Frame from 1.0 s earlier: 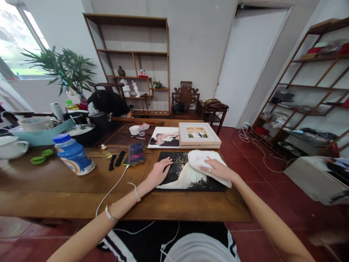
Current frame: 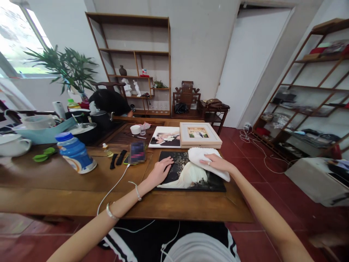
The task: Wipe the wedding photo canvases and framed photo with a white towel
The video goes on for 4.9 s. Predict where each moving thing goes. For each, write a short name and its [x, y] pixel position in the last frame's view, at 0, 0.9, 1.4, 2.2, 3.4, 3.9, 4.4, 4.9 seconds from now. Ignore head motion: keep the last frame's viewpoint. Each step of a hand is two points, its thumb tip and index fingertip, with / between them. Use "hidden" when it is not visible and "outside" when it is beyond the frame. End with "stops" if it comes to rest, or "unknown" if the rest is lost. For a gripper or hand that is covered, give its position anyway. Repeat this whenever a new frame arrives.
white fluffy towel: [208, 162] [204, 166] [201, 171] [207, 181] [208, 155] [212, 183] [207, 154] [206, 180]
right hand: [200, 161]/[203, 164] [197, 167]/[203, 171] [211, 187]/[198, 188] [220, 201]/[201, 200] [211, 164]/[200, 160] [224, 206]/[209, 205] [209, 166]/[199, 160] [218, 204]/[201, 200]

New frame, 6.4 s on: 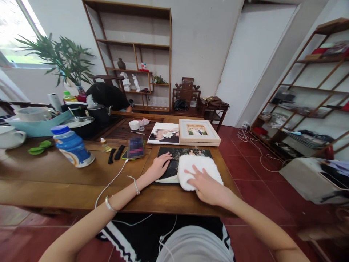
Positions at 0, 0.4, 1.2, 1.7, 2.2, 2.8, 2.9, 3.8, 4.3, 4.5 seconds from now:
white fluffy towel: [199, 171] [197, 163] [198, 179] [197, 163] [197, 153] [191, 161] [192, 153] [192, 156] [193, 178] [211, 170]
left hand: [170, 161]/[174, 159] [169, 162]/[174, 159] [170, 161]/[174, 160] [170, 162]/[174, 159] [170, 161]/[173, 157] [167, 159]/[170, 154] [167, 159]/[170, 154] [168, 157]/[171, 153] [169, 158]/[172, 152] [170, 161]/[174, 155]
right hand: [202, 188]/[187, 185] [203, 178]/[189, 175] [211, 198]/[194, 198] [200, 179]/[187, 175] [197, 165]/[188, 160] [193, 175]/[181, 171] [191, 166]/[181, 161] [188, 168]/[179, 162] [200, 200]/[186, 197] [213, 187]/[202, 182]

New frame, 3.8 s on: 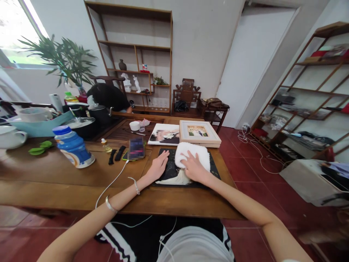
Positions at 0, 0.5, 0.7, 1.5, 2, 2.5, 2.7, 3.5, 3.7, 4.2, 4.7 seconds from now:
white fluffy towel: [192, 156] [193, 179] [212, 171] [180, 151] [212, 164] [208, 155] [207, 155] [206, 154] [208, 166] [208, 157] [211, 183]
right hand: [188, 169]/[180, 163] [200, 201]/[186, 198] [213, 188]/[202, 183] [179, 152]/[173, 152] [215, 179]/[204, 176] [208, 166]/[201, 165] [208, 168]/[198, 165] [206, 165]/[197, 162] [214, 182]/[203, 182] [209, 167]/[202, 167] [226, 203]/[215, 207]

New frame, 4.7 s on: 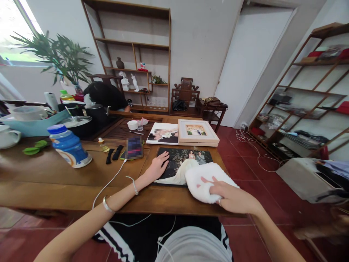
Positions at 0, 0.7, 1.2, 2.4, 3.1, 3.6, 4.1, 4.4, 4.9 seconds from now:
white fluffy towel: [209, 182] [205, 166] [206, 156] [205, 156] [196, 154] [188, 185] [194, 153] [189, 183] [191, 152]
right hand: [224, 201]/[213, 205] [212, 183]/[203, 184] [206, 164]/[205, 166] [206, 162]/[205, 165] [196, 161]/[191, 162] [195, 204]/[185, 205] [191, 165]/[184, 161] [194, 203]/[184, 203] [186, 163]/[181, 161]

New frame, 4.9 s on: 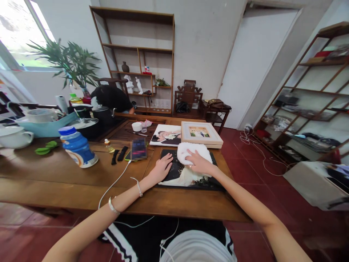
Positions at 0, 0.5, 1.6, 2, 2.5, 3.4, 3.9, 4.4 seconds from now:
white fluffy towel: [194, 154] [192, 173] [195, 161] [174, 152] [204, 156] [210, 158] [218, 181] [210, 157]
right hand: [190, 165]/[184, 163] [197, 190]/[189, 189] [190, 162]/[187, 164] [166, 150]/[164, 149] [202, 158]/[199, 156] [208, 158]/[205, 158] [217, 188]/[213, 183] [208, 155]/[205, 153]

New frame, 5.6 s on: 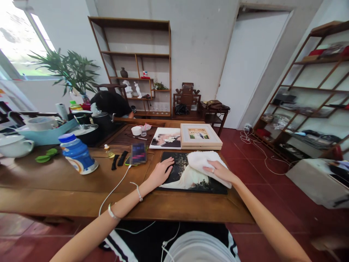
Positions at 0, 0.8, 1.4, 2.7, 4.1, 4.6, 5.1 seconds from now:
white fluffy towel: [208, 165] [208, 164] [211, 159] [201, 174] [212, 159] [215, 182] [211, 159]
right hand: [204, 168]/[201, 167] [212, 180]/[199, 176] [214, 172]/[201, 166] [204, 194]/[189, 187] [212, 172]/[201, 165] [229, 205]/[213, 204] [213, 171]/[203, 167]

